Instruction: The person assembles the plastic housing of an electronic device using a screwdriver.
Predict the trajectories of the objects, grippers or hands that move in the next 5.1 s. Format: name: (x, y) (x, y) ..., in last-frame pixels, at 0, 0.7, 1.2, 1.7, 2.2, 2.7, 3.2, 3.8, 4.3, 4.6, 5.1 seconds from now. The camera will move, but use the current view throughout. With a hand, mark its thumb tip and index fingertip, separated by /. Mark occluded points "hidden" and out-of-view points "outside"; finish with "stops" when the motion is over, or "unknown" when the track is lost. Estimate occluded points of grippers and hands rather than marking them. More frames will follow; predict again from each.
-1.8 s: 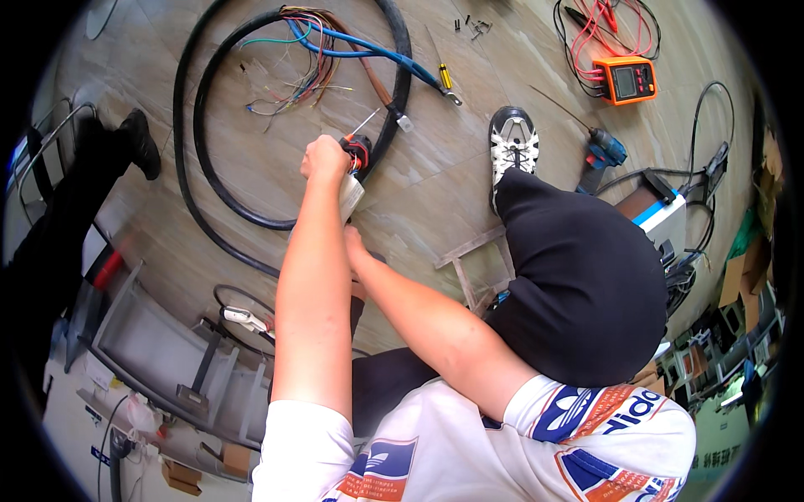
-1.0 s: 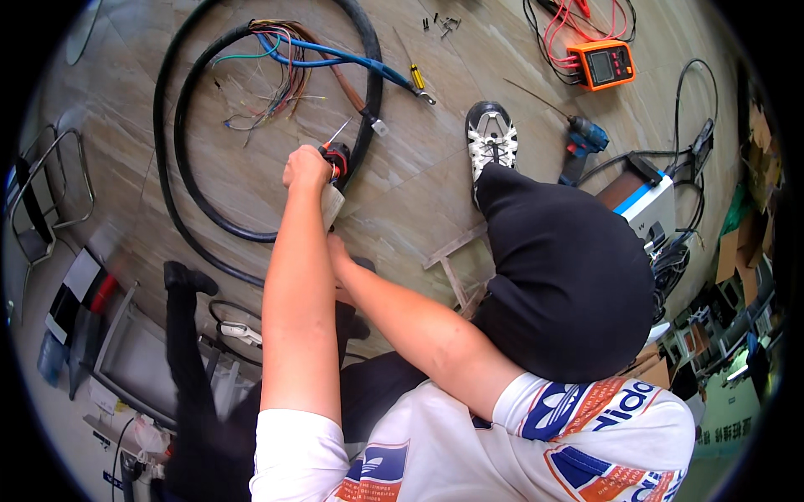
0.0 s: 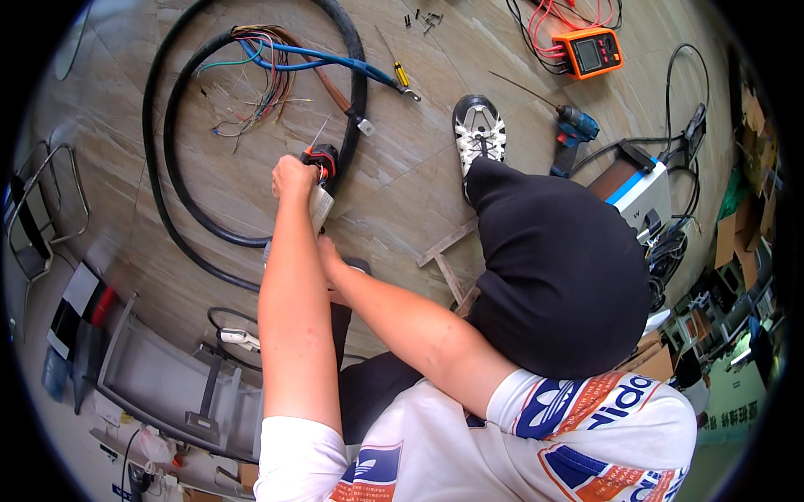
white plastic charging gun housing: (320, 207) (320, 209) (317, 211) (313, 211) (312, 215) (310, 219) (308, 224) (314, 205) (316, 203) (317, 199) (301, 198)
orange and black screwdriver: (308, 152) (316, 153) (321, 154) (306, 154) (374, 54) (368, 48) (260, 197) (288, 190) (300, 173) (301, 172) (289, 169)
left hand: (311, 172)/(300, 170) (309, 166)/(302, 162) (309, 162)/(303, 160) (305, 166)/(295, 167) (388, 66)/(382, 72) (390, 56)/(388, 62) (267, 203)/(273, 198) (292, 198)/(282, 191) (299, 179)/(289, 173) (299, 178)/(291, 178) (290, 174)/(282, 169)
right hand: (298, 242)/(303, 245) (292, 239)/(300, 244) (291, 237)/(298, 246) (288, 239)/(299, 248) (294, 245)/(301, 252) (291, 244)/(300, 246) (301, 238)/(296, 236) (291, 231)/(299, 233) (282, 232)/(293, 231) (279, 231)/(291, 232) (269, 224)/(290, 233)

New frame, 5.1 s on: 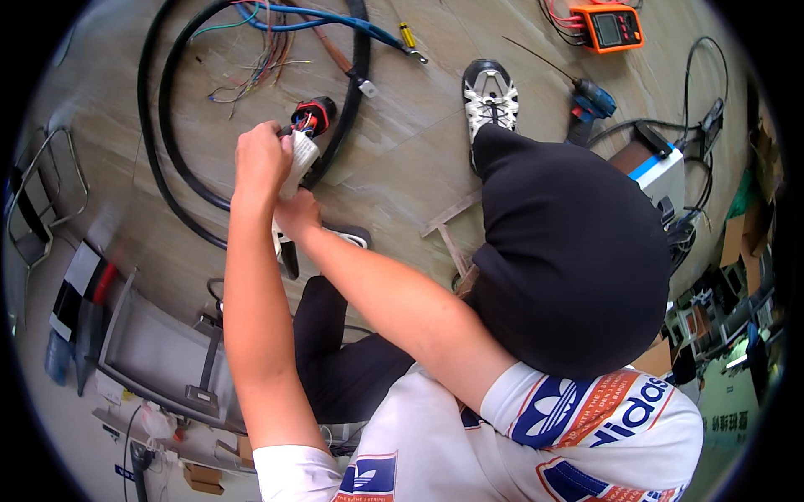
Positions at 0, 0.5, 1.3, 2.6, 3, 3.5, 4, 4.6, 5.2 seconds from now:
left hand: (285, 137)/(278, 133) (287, 137)/(282, 136) (279, 137)/(275, 133) (280, 145)/(283, 139) (287, 148)/(292, 140) (286, 154)/(280, 145) (291, 139)/(279, 136) stops

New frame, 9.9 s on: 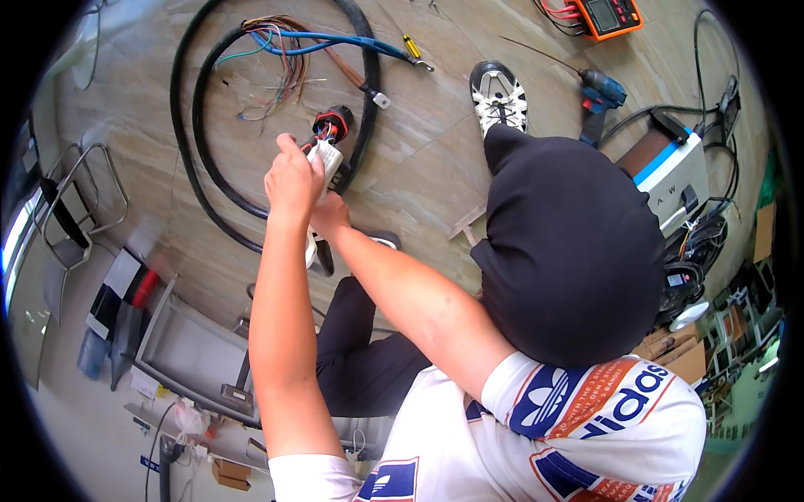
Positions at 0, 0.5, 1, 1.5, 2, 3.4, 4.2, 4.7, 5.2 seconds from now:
white plastic charging gun housing: (328, 166) (322, 169) (324, 168) (323, 167) (322, 169) (323, 166) (306, 183) (316, 170) (328, 163)
orange and black screwdriver: (305, 147) (305, 146) (309, 144) (306, 144) (307, 148) (342, 125) (305, 128) (279, 131) (284, 158)
left hand: (311, 151)/(296, 153) (302, 154)/(288, 158) (304, 153)/(291, 160) (306, 150)/(290, 152) (308, 151)/(291, 151) (305, 164)/(300, 142) (378, 74)/(375, 69) (290, 133)/(278, 114) (294, 160)/(277, 147)
right hand: (296, 197)/(315, 201) (295, 196)/(314, 202) (295, 197)/(315, 201) (295, 195)/(315, 201) (293, 196)/(314, 200) (294, 198)/(315, 201) (298, 218)/(316, 213) (293, 195)/(316, 197) (303, 196)/(322, 193)

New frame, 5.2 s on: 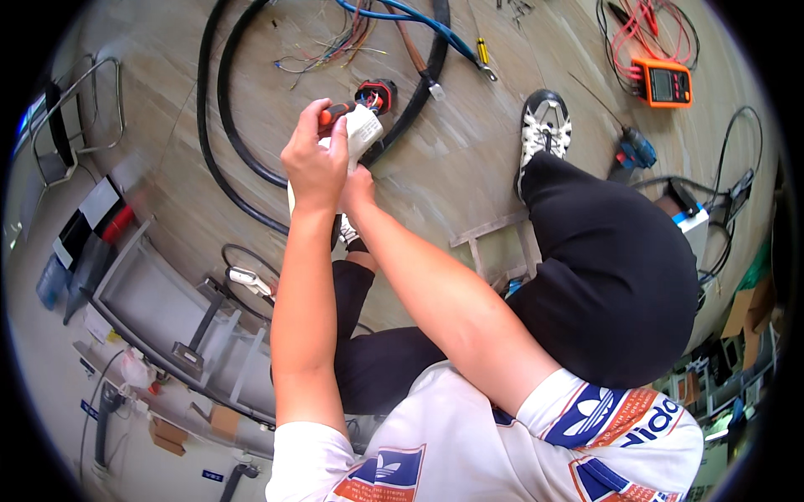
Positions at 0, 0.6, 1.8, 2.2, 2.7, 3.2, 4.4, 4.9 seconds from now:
white plastic charging gun housing: (359, 138) (315, 181) (315, 174) (315, 175) (312, 177) (311, 168) (351, 139) (353, 139)
orange and black screwdriver: (332, 117) (349, 118) (359, 109) (356, 111) (354, 109) (366, 96) (352, 100) (358, 99)
left hand: (342, 122)/(328, 102) (355, 127)/(343, 108) (365, 117)/(352, 101) (362, 120)/(350, 103) (359, 117)/(343, 114) (361, 111)/(351, 96) (352, 105)/(332, 102) (351, 105)/(341, 95)

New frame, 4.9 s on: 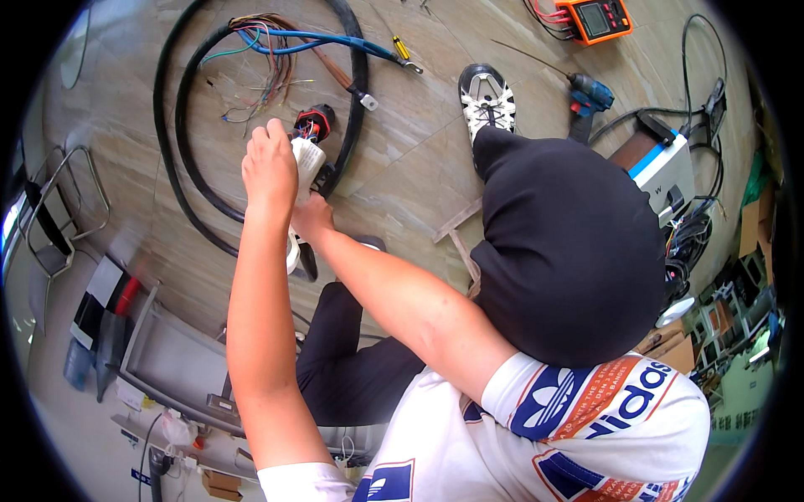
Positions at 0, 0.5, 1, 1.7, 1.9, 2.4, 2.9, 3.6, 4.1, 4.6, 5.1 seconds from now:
white plastic charging gun housing: (306, 168) (307, 169) (313, 163) (320, 157) (320, 159) (317, 159) (318, 158) (313, 160) stops
left hand: (289, 141)/(276, 136) (293, 138)/(272, 142) (293, 152)/(282, 143) (290, 147)/(288, 144) (290, 148)/(290, 145) (292, 143)/(274, 148) (295, 144)/(278, 151) (289, 146)/(272, 151) (285, 140)/(273, 146) (286, 145)/(271, 136) (292, 149)/(273, 147)

